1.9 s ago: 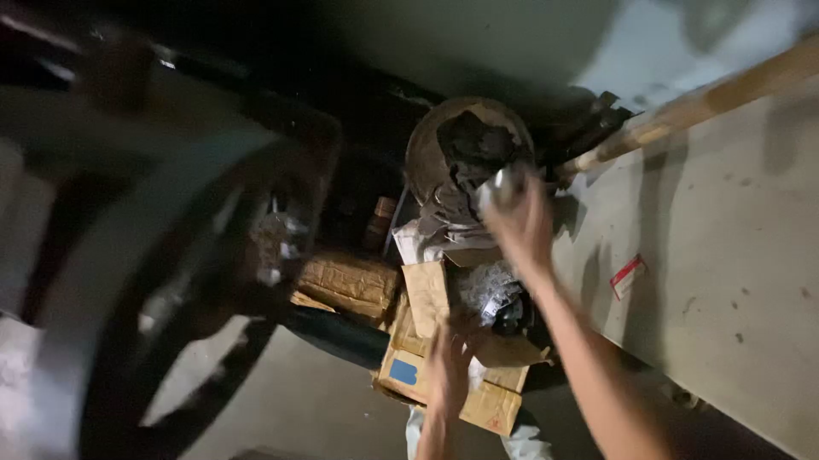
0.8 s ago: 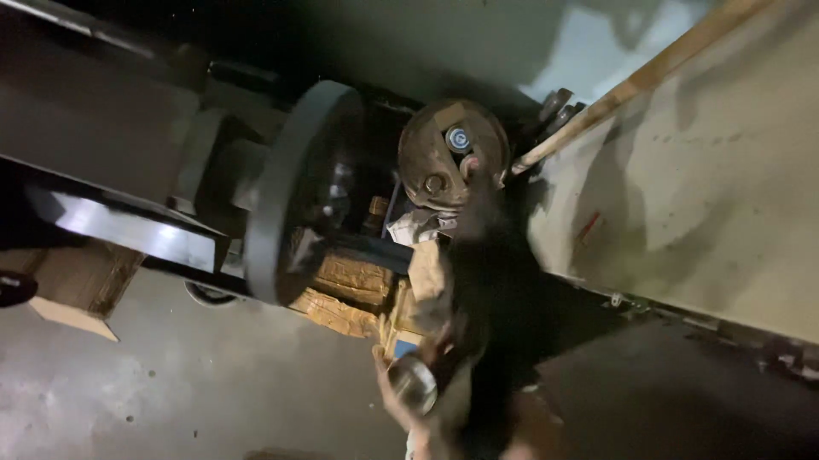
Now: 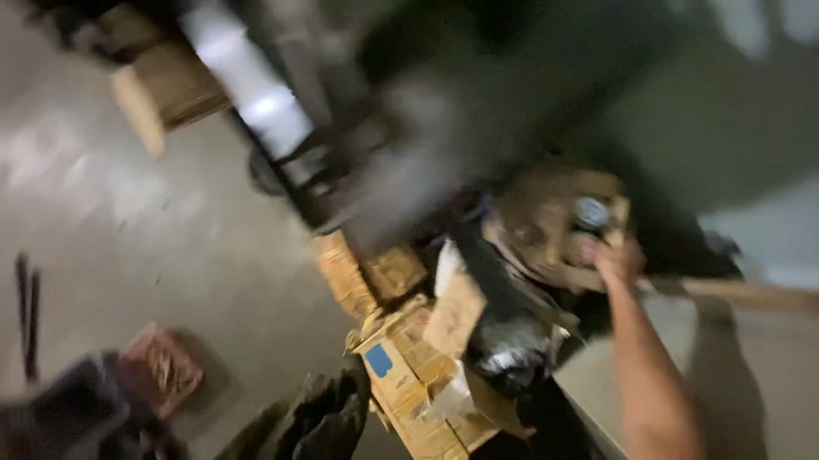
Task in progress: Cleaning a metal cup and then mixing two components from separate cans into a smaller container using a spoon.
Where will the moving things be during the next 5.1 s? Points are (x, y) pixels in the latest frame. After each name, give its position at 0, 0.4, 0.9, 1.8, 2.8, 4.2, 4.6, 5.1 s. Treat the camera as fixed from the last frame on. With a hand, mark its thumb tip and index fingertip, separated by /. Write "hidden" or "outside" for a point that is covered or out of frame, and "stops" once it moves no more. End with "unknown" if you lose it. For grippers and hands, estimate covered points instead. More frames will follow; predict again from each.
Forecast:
small metal cup: (253, 429) (197, 433) (233, 394) (168, 359) (175, 378) (164, 363) (184, 378) (203, 358)
dark cloth rag: (311, 415) (266, 380) (246, 362) (207, 345) (208, 344) (214, 377) (180, 375) (223, 367)
small open cardboard box: (592, 230) hidden hidden (269, 270) (209, 283) stops
red-labelled can: (585, 249) hidden hidden (290, 275) (240, 277) stops
blue-labelled can: (591, 212) hidden hidden (270, 253) (218, 263) stops
can lid with red sticker: (585, 249) hidden hidden (289, 276) (238, 277) stops
can lid with blue sticker: (591, 212) hidden hidden (271, 253) (218, 262) stops
left hand: (313, 365)/(344, 362) (194, 418)/(225, 405) (205, 385)/(229, 372) (143, 362)/(172, 344) (155, 385)/(177, 372) (164, 375)/(160, 357) (173, 369)/(185, 372) (187, 359)/(201, 352)
right hand: (589, 237)/(600, 240) (574, 271)/(589, 263) unknown

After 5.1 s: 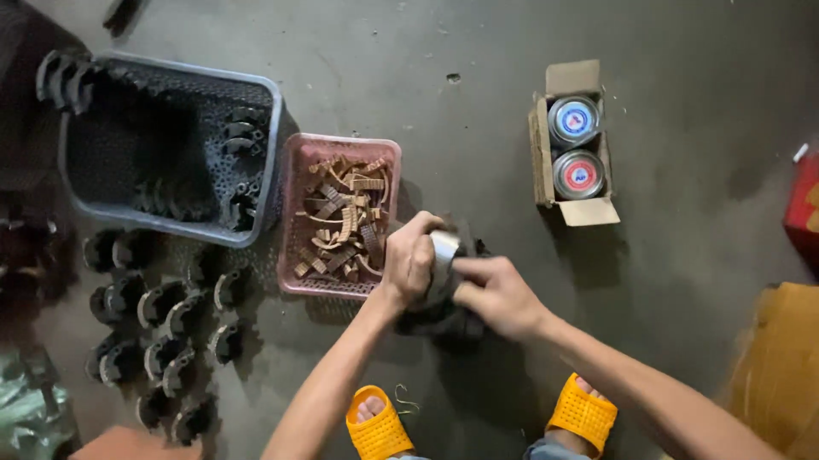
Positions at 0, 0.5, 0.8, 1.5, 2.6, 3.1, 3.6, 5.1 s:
small metal cup: (442, 256) (325, 264) (353, 277) (395, 260) (449, 235) (440, 241) (436, 260) (444, 176)
dark cloth rag: (448, 294) (463, 227) (461, 233) (467, 214) (487, 261) (485, 253) (482, 262) (464, 298)
left hand: (425, 236)/(435, 236) (278, 252)/(319, 236) (317, 255)/(357, 254) (361, 241)/(396, 240) (442, 234)/(446, 208) (426, 233)/(437, 215) (424, 259)/(430, 241) (393, 270)/(412, 281)
right hand: (455, 296)/(451, 289) (492, 248)/(518, 229) (513, 241)/(520, 229) (485, 267)/(506, 276) (457, 287)/(449, 273) (451, 286)/(449, 268) (474, 301)/(469, 293) (612, 141)/(614, 141)

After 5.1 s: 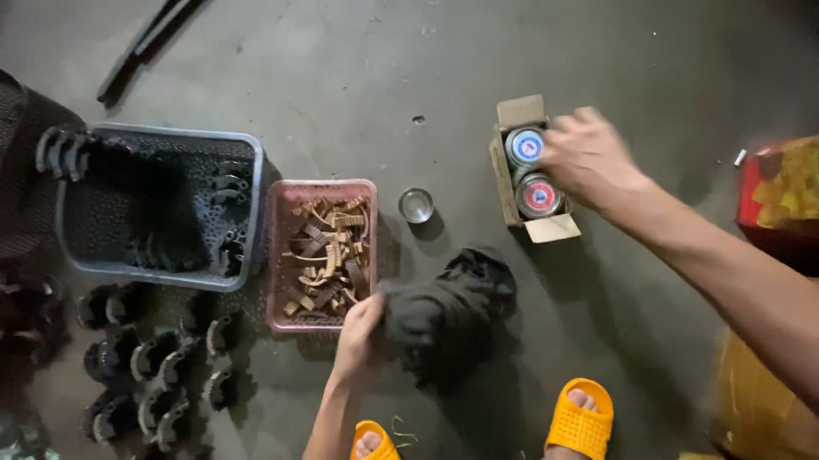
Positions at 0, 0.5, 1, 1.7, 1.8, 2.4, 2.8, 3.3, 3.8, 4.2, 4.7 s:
dark cloth rag: (445, 317) (448, 287) (453, 284) (442, 306) (435, 314) (423, 366) stops
red-labelled can: (537, 197) (537, 197) (537, 197) (533, 196) (532, 194) (535, 190) (543, 181) (603, 144) (428, 290) (407, 286) (400, 291)
can lid with red sticker: (539, 195) (539, 195) (539, 195) (536, 196) (535, 193) (536, 189) (543, 181) (620, 137) (426, 280) (400, 271) (393, 278)
metal spoon: hidden (464, 261) (472, 323) (540, 172) (539, 166) (577, 139) (605, 120) (643, 94) (532, 252) (631, 240) hidden
left hand: (376, 297)/(395, 305) (427, 282)/(430, 269) (430, 296)/(439, 283) (426, 334)/(445, 301) (419, 354)/(438, 315) (485, 305)/(483, 269) (479, 319)/(476, 293) (473, 293)/(467, 257) (458, 304)/(423, 262) (430, 297)/(403, 259) (424, 307)/(397, 266)
right hand: (560, 159)/(562, 159) (486, 289)/(481, 299) (488, 338)/(493, 341) (531, 208)/(541, 172) (531, 206)/(542, 169) (525, 211)/(565, 172) (526, 203)/(570, 169) (588, 174)/(648, 136) (536, 280)/(535, 261) (628, 281)/(614, 254) (529, 269)/(509, 251)

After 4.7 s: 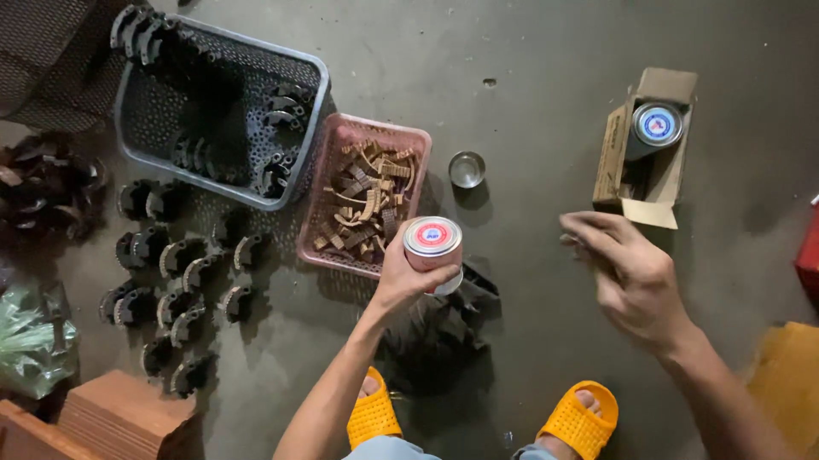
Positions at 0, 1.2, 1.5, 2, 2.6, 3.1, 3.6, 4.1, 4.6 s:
red-labelled can: (434, 250) (478, 283) (459, 188) (463, 111) stops
blue-labelled can: (654, 129) (654, 129) (654, 129) (654, 129) (660, 101) (709, 127) (482, 255) (475, 264) (482, 266)
can lid with red sticker: (433, 235) (491, 247) (497, 247) (483, 232) stops
can lid with blue sticker: (658, 124) (658, 124) (658, 124) (658, 124) (650, 134) (644, 193) (466, 242) (463, 247) (472, 256)
metal spoon: hidden (565, 249) (524, 237) (753, 200) (740, 161) (688, 214) (625, 278) (576, 250) (566, 273)
left hand: (456, 271)/(437, 225) (483, 313)/(486, 252) (471, 217)/(454, 159) (474, 127)/(455, 82) (479, 128)/(446, 75) (617, 261)/(619, 154) (484, 272)/(468, 227) (478, 274)/(468, 231) (484, 287)/(476, 239)
right hand: (581, 253)/(565, 230) (531, 256)/(520, 233) (519, 251)/(517, 249) (629, 183)/(651, 164) (632, 159)/(685, 132) (661, 211)/(695, 154) (545, 251)/(543, 221) (528, 267)/(509, 242) (528, 287)/(506, 259)

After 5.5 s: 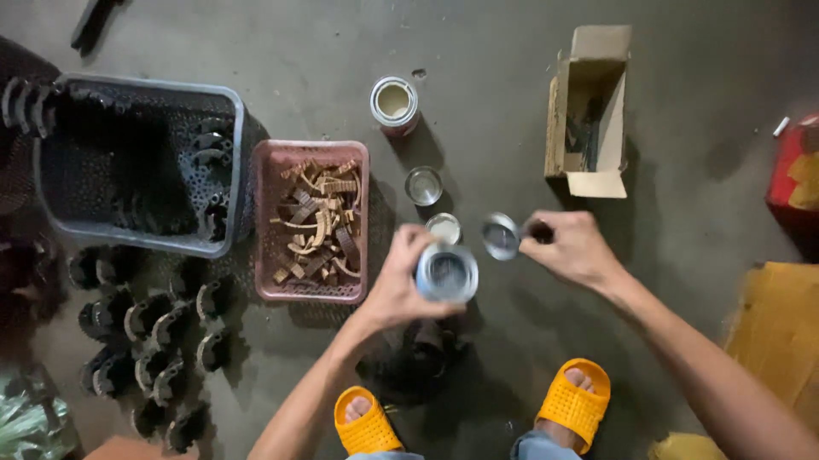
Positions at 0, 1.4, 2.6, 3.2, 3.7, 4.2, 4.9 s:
red-labelled can: (395, 107) (361, 259) (395, 294) (405, 301) (401, 281) (399, 273) (398, 251)
blue-labelled can: (447, 275) (468, 148) stops
metal spoon: (540, 233) (520, 214) (424, 335) (444, 283) (464, 258) (463, 259) (509, 237)
left hand: (457, 303)/(446, 239) (397, 270)/(356, 225) (415, 305)/(385, 253) (422, 311)/(398, 262) (424, 279)/(379, 249) (420, 277)/(378, 242) (433, 258)/(382, 218)
right hand: (524, 243)/(523, 234) (582, 239)/(565, 226) (460, 353)/(415, 324) (441, 294)/(438, 293) (479, 240)/(467, 254) (486, 246)/(471, 250) (560, 217)/(536, 229)

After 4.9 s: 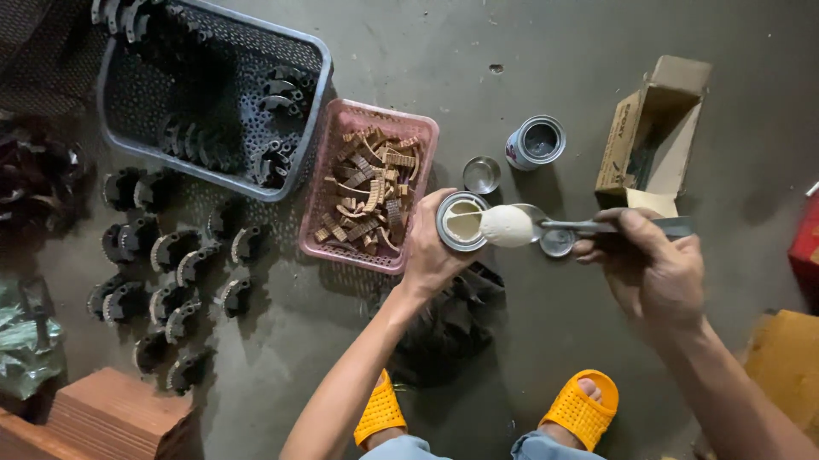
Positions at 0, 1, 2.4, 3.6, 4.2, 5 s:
red-labelled can: (462, 224) (432, 244) (388, 237) (470, 224) (631, 182) (661, 121)
can lid with red sticker: (489, 221) (489, 221) (468, 241) (477, 231) (656, 189) (674, 117)
metal spoon: (582, 226) (527, 183) (495, 205) stops
left hand: (487, 239)/(451, 189) (460, 257)/(419, 213) (424, 251)/(372, 209) (454, 233)/(447, 191) (615, 178)/(594, 137) (610, 155)/(601, 162)
right hand: (635, 216)/(607, 225) (543, 178)/(531, 178) (468, 264)/(461, 218) (495, 231)/(485, 203) (628, 225)/(697, 129) (646, 151)/(689, 90)

